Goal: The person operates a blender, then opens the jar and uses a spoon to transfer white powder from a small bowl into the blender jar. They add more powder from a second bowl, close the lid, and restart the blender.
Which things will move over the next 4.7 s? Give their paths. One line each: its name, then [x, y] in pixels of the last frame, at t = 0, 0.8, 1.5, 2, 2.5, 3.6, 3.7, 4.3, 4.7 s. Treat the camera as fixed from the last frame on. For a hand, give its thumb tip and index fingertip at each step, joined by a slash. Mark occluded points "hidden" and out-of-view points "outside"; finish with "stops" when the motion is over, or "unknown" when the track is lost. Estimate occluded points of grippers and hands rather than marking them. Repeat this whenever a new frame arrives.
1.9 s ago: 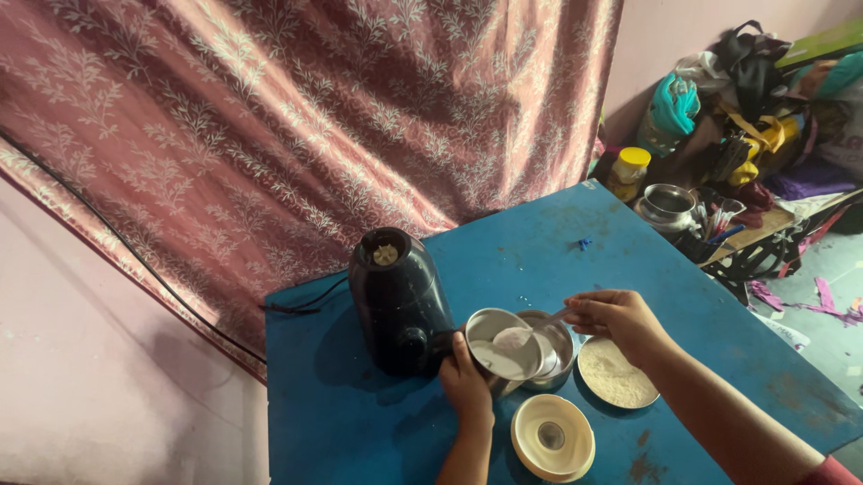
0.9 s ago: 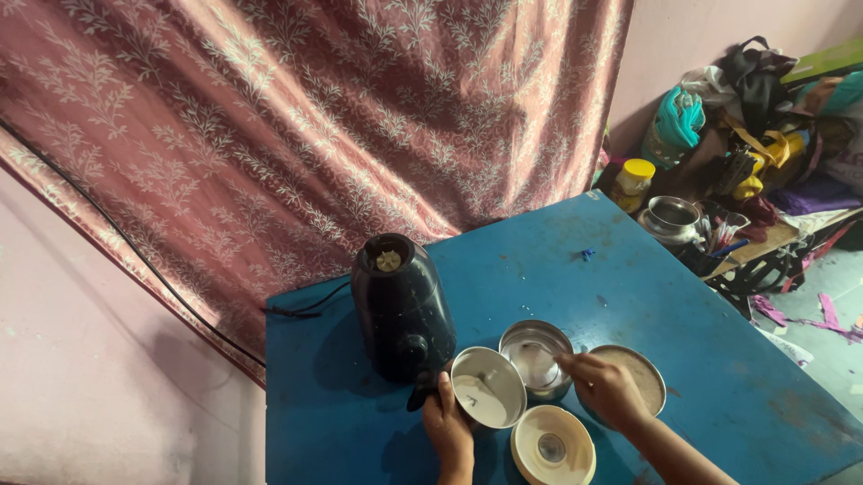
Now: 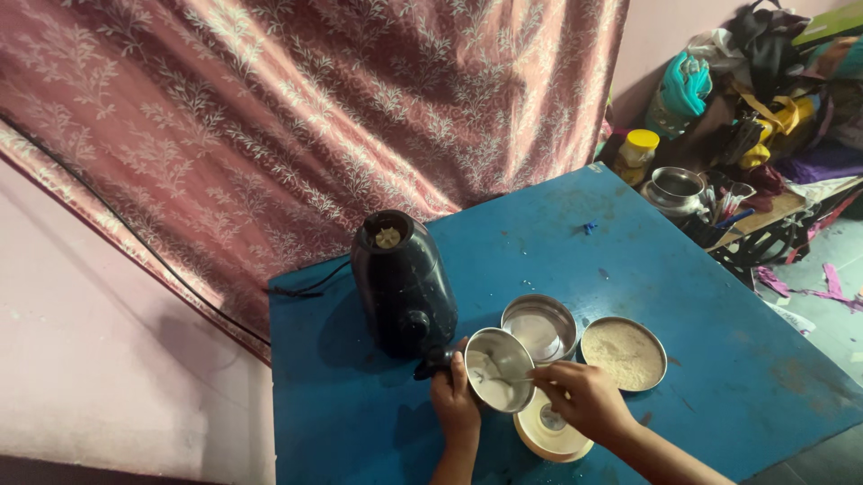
steel blender jar with black handle: [496, 370] [511, 331] [487, 353] [489, 351] [485, 344] [501, 341] [503, 341] [494, 335] [484, 337]
metal spoon: [512, 380] [544, 334] [562, 317] [559, 335] [507, 334] [528, 348] [528, 344] [519, 321] [560, 297]
left hand: [457, 356]/[468, 343] [464, 312]/[486, 318] [438, 344]/[461, 350] [443, 341]/[465, 356] [437, 331]/[458, 337] [459, 319]/[473, 317] [460, 320]/[475, 315] [446, 317]/[467, 329] [437, 320]/[460, 332]
right hand: [540, 387]/[532, 374] [589, 317]/[580, 318] [602, 310]/[595, 309] [570, 343]/[563, 327] [541, 351]/[522, 334] [543, 320]/[539, 323] [545, 317]/[543, 321] [555, 297]/[548, 300] [604, 276]/[596, 277]

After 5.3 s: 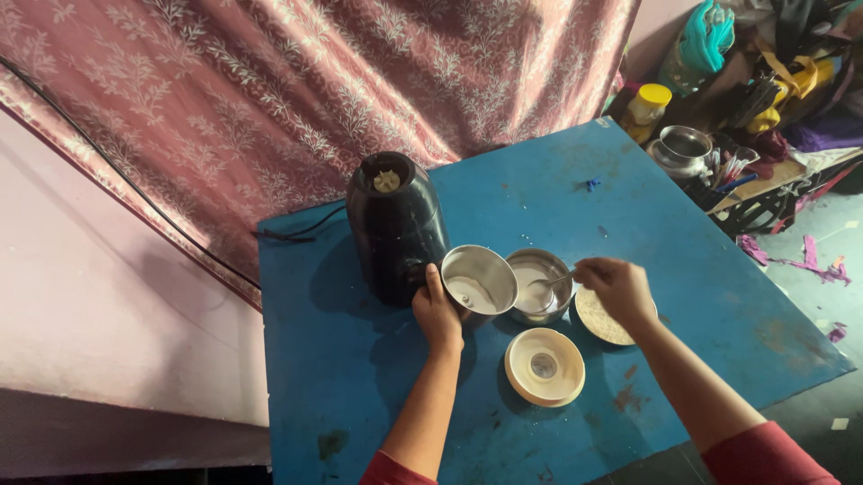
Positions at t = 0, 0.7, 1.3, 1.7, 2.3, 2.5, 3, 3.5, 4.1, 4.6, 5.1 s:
steel blender jar with black handle: [477, 283] [489, 294] [492, 304] [492, 300] [479, 300] [479, 300] [490, 304] [494, 307] [498, 309] [496, 305] [492, 303]
metal spoon: [557, 280] [508, 282] [507, 319] [522, 307] [557, 258] [568, 258] [571, 281] [518, 306] [509, 315] [516, 311] [514, 286]
left hand: [428, 265]/[453, 280] [443, 273]/[462, 288] [450, 275]/[466, 276] [446, 274]/[467, 284] [429, 285]/[452, 295] [427, 290]/[451, 296] [444, 289]/[460, 307] [449, 288]/[462, 302] [456, 290]/[467, 291] [453, 284]/[468, 301] [446, 282]/[459, 297]
right hand: [583, 270]/[582, 263] [541, 295]/[530, 283] [533, 308]/[528, 304] [551, 291]/[543, 293] [604, 244]/[593, 247] [612, 246]/[605, 248] [586, 275]/[583, 265] [551, 314]/[524, 305] [525, 298]/[518, 294] [542, 289]/[533, 293] [551, 260]/[541, 263]

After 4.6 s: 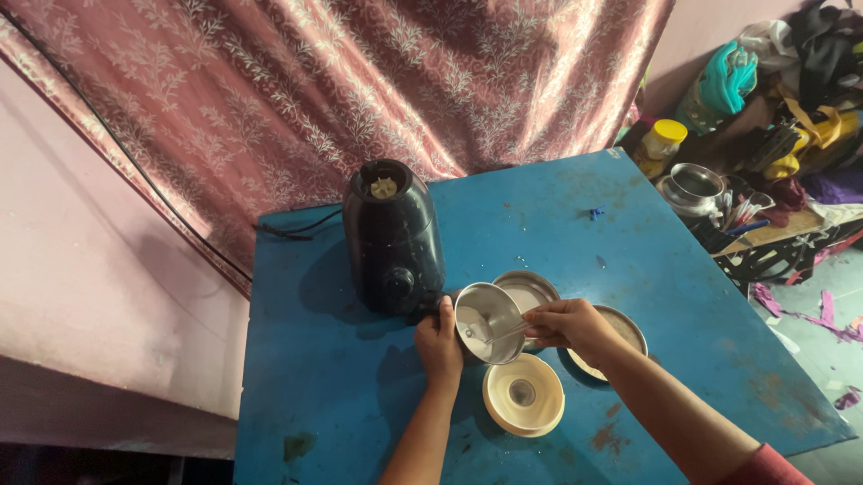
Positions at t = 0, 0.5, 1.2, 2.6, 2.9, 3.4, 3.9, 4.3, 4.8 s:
steel blender jar with black handle: [487, 325] [483, 322] [469, 320] [480, 333] [490, 335] [494, 336] [498, 338] [488, 326] [481, 319]
metal spoon: [507, 333] [507, 307] [557, 295] [497, 351] [496, 315] [514, 347] [525, 349] [525, 332] [558, 299]
left hand: [446, 299]/[459, 317] [439, 296]/[451, 313] [422, 301]/[442, 314] [436, 314]/[453, 320] [450, 310]/[464, 304] [456, 310]/[468, 302] [462, 312]/[474, 303] [449, 303]/[459, 306] [440, 305]/[451, 305]
right hand: [535, 314]/[526, 317] [548, 286]/[537, 287] [592, 285]/[585, 284] [536, 353]/[517, 349] [534, 327]/[510, 314] [540, 341]/[537, 337] [549, 338]/[546, 337] [563, 315]/[555, 318] [596, 295]/[590, 293]

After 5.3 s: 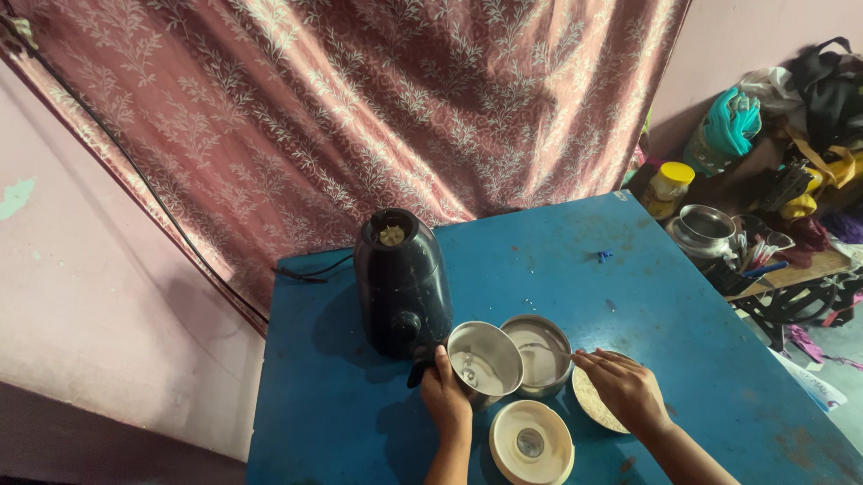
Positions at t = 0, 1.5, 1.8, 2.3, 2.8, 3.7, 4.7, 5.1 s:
steel blender jar with black handle: [483, 361] [493, 370] [484, 361] [468, 366] [470, 369] [467, 373] [503, 375] [493, 366]
metal spoon: [556, 352] [516, 363] [521, 349] [554, 322] [553, 347] [563, 349] [508, 358] [506, 346]
left hand: [439, 347]/[453, 355] [453, 349]/[464, 343] [437, 350]/[459, 359] [421, 364]/[447, 361] [419, 367]/[447, 366] [416, 369]/[446, 369] [464, 357]/[469, 338] [450, 346]/[459, 329]
right hand: [588, 372]/[577, 355] [543, 345]/[540, 351] [549, 331]/[546, 338] [592, 311]/[584, 311] [580, 364]/[571, 350] [589, 367]/[588, 353] [530, 376]/[517, 357] [535, 370]/[516, 347]

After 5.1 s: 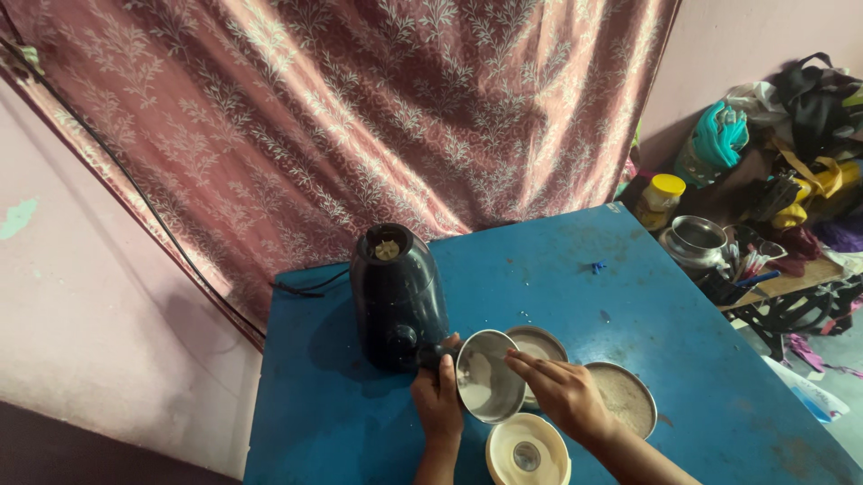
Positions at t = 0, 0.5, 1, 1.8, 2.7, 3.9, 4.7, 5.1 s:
steel blender jar with black handle: [488, 377] [492, 384] [491, 381] [488, 384] [487, 380] [472, 361] [493, 373] [490, 369]
metal spoon: [500, 357] [507, 363] [493, 373] [483, 384] [506, 403] [555, 351] [504, 396] [513, 394]
right hand: [530, 380]/[510, 357] [532, 380]/[512, 363] [525, 377]/[507, 365] [518, 397]/[495, 382] [537, 396]/[531, 397] [586, 359]/[578, 347] [530, 399]/[524, 396] [553, 385]/[544, 389]

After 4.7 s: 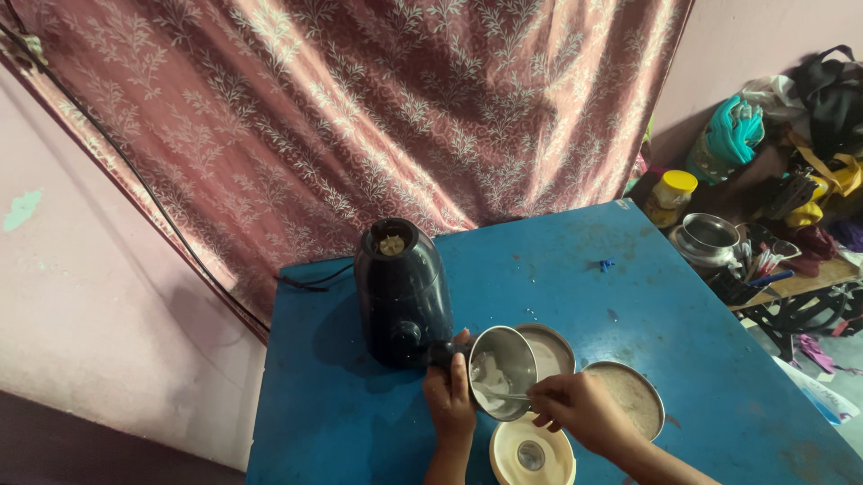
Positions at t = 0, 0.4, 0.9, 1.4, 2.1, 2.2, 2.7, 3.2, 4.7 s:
steel blender jar with black handle: [499, 373] [496, 369] [482, 371] [488, 380] [502, 383] [498, 379] [482, 368] [468, 371] [507, 389]
metal spoon: [510, 396] [519, 394] [568, 350] [549, 360] [510, 408] [513, 406] [559, 351] [560, 358] [518, 395]
left hand: [459, 355]/[466, 336] [449, 353]/[466, 338] [438, 356]/[454, 363] [446, 359]/[458, 353] [460, 359]/[471, 344] [453, 358]/[466, 344] [439, 353]/[453, 350] [425, 359]/[443, 362] [460, 365]/[476, 344]
right hand: [537, 400]/[530, 397] [560, 386]/[550, 389] [606, 350]/[598, 347] [580, 371]/[562, 356] [539, 408]/[533, 405] [545, 402]/[536, 404] [607, 353]/[597, 353] [584, 374]/[577, 361] [563, 427]/[541, 401]

